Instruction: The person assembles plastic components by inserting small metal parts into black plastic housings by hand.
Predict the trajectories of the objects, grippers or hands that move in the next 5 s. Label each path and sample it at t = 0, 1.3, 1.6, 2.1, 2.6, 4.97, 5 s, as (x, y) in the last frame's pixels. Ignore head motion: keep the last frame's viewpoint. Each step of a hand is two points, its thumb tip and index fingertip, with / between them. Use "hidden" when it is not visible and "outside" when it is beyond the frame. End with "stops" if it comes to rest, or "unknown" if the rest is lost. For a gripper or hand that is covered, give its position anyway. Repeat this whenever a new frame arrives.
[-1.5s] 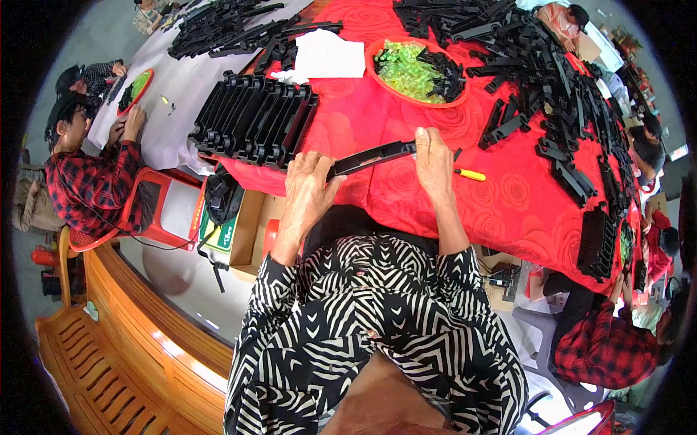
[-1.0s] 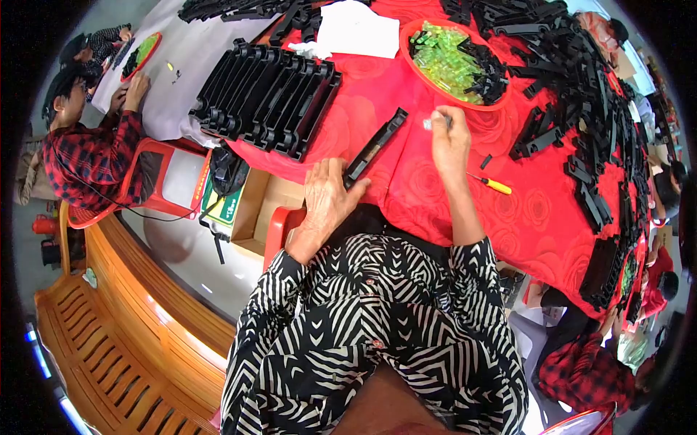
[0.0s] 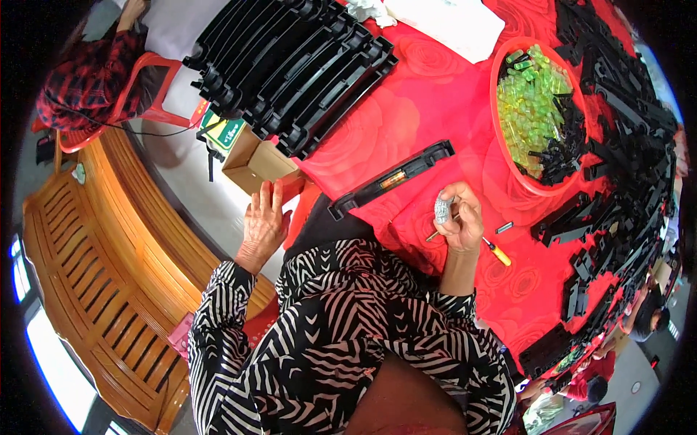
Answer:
long black plastic housing: (392, 179) (392, 179) (392, 179) (392, 179) (392, 179) (402, 205) (402, 206)
thin metal rod tool: (432, 235) (434, 234) (466, 231) hidden hidden hidden hidden
left hand: (287, 212)/(277, 179) (291, 202)/(280, 185) (293, 198)/(281, 182) (295, 202)/(284, 186) (297, 197)/(288, 180) (382, 227)/(394, 207) (382, 228)/(395, 207)
right hand: (469, 204)/(445, 194) (454, 195)/(437, 184) (484, 188)/(480, 181) (572, 159)/(579, 150) (583, 160)/(586, 165) (412, 204)/(412, 200) (411, 205)/(412, 201)

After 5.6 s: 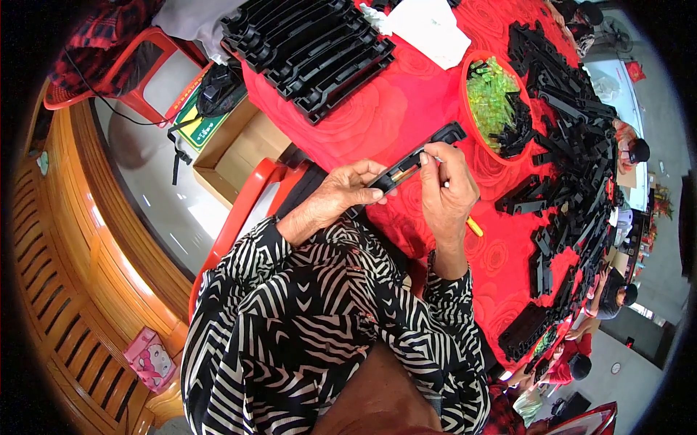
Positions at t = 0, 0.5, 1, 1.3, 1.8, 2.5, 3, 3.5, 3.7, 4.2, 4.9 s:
long black plastic housing: (403, 170) (398, 168) (391, 169) (389, 172) (391, 175) (391, 174) (391, 176) (392, 178) (395, 176) (395, 176) (402, 183)
small black plastic insert: (409, 162) (403, 166) (391, 169) (389, 171) (393, 175) (394, 173) (394, 176) (393, 179) hidden hidden hidden
left hand: (384, 195)/(392, 177) (381, 193)/(386, 174) (379, 184)/(383, 179) (380, 181)/(379, 182) (382, 186)/(381, 187) (382, 183)/(379, 185) (382, 188)/(384, 185) (385, 189)/(384, 188) (386, 185)/(382, 187) (385, 185)/(380, 188) (383, 192)/(374, 195)
right hand: (427, 159)/(430, 151) (421, 160)/(424, 150) (405, 161)/(405, 150) (404, 164)/(404, 152) (407, 171)/(408, 157) (408, 170)/(409, 160) (408, 171)/(408, 160) (406, 178)/(405, 168) (405, 180)/(407, 168) (409, 182)/(409, 171) (439, 156)/(458, 141)

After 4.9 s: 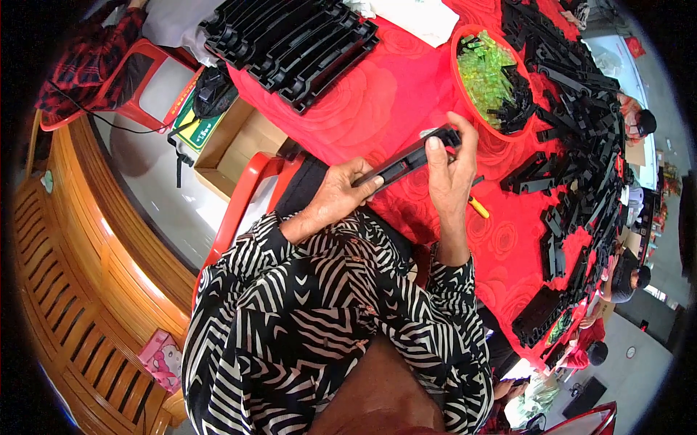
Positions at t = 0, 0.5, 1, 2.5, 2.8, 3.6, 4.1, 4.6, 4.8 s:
long black plastic housing: (399, 167) (400, 166) (396, 165) (388, 155) (401, 167) (403, 175) stops
right hand: (434, 137)/(453, 119) (441, 139)/(464, 126) (411, 177)/(412, 156) (442, 164)/(459, 147) (446, 146)/(442, 133) (433, 141)/(436, 138) stops

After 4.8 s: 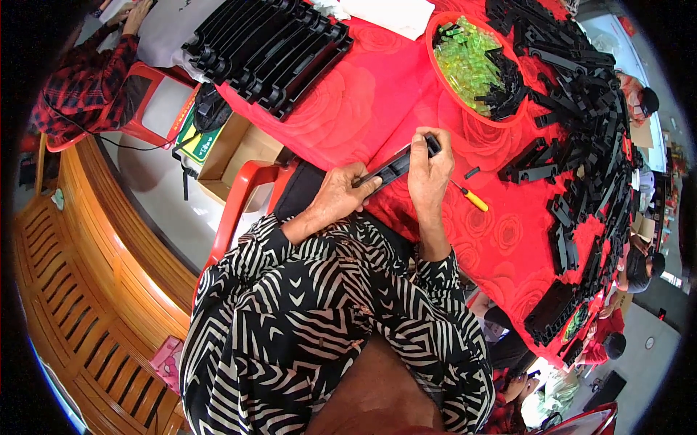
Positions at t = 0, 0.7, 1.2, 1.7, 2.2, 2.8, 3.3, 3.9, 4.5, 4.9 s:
left hand: (378, 182)/(367, 191) (383, 182)/(381, 178) (382, 178)/(370, 187) (383, 176)/(373, 188) (386, 175)/(374, 187) (384, 175)/(377, 182) (376, 179)/(366, 183) (383, 177)/(367, 189) (382, 175)/(367, 189) (386, 180)/(367, 183)
right hand: (419, 135)/(419, 134) (417, 139)/(415, 138) (409, 140)/(413, 136) (409, 141)/(414, 136) (411, 145)/(415, 137) (423, 140)/(424, 135) (424, 142)/(426, 136) (416, 143)/(420, 135) (407, 143)/(414, 139) (402, 159)/(423, 145)

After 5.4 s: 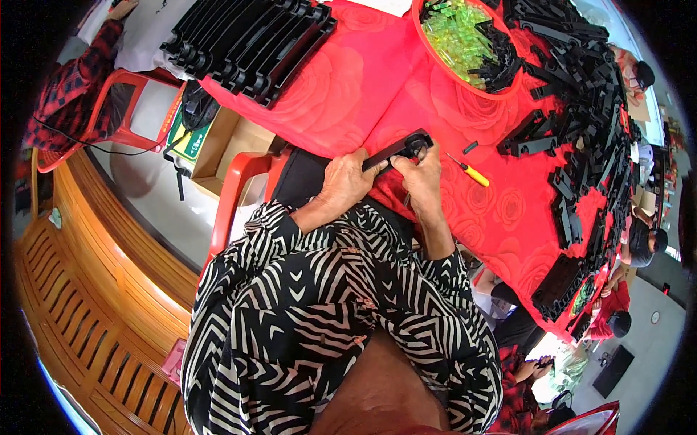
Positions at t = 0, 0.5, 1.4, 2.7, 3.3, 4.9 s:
long black plastic housing: (382, 159) (374, 165) (373, 168) (370, 171) (364, 173) (364, 175)
thin metal rod tool: (407, 198) (389, 164) (382, 161) (378, 160) stops
left hand: (385, 164)/(364, 167) (370, 168)/(356, 184) (372, 171)/(359, 182) (375, 174)/(360, 182) (374, 172)/(361, 181) (356, 185)/(347, 185)
right hand: (397, 156)/(415, 137) (437, 130)/(423, 117) (418, 123)/(408, 116) (400, 119)/(387, 115) stops

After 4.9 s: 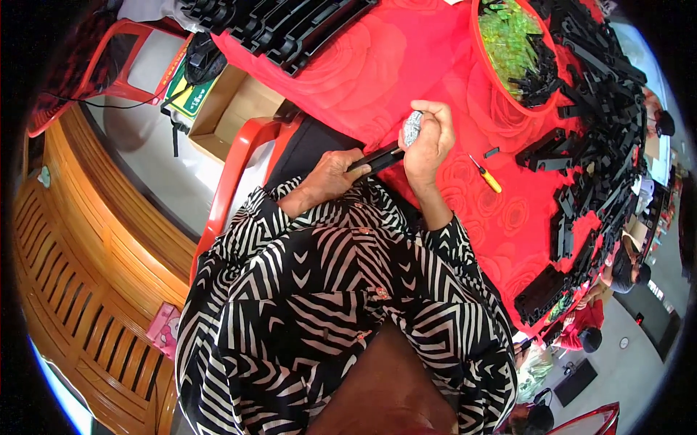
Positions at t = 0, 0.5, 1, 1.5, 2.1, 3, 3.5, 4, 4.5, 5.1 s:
long black plastic housing: (379, 159) (383, 155) (380, 158) (386, 153) (408, 168) (384, 109) (362, 95) (380, 95) (375, 132) (378, 135)
thin metal rod tool: (397, 151) (404, 151) (401, 153) (409, 152) (501, 163) hidden hidden hidden (412, 138) (386, 129)
left hand: (370, 168)/(360, 166) (371, 164)/(361, 170) (370, 165)/(362, 171) (371, 163)/(362, 170) (382, 172)/(375, 172) (353, 89)/(378, 99) (342, 84)/(379, 89) (378, 98)/(387, 103) (367, 144)/(368, 150) (371, 143)/(368, 161)
right hand: (430, 115)/(418, 107) (448, 122)/(439, 112) (439, 120)/(428, 112) (457, 123)/(449, 115) (452, 143)/(443, 140) (443, 160)/(442, 143) (434, 144)/(433, 124) (435, 150)/(420, 131) (475, 111)/(471, 90) (425, 91)/(417, 71)

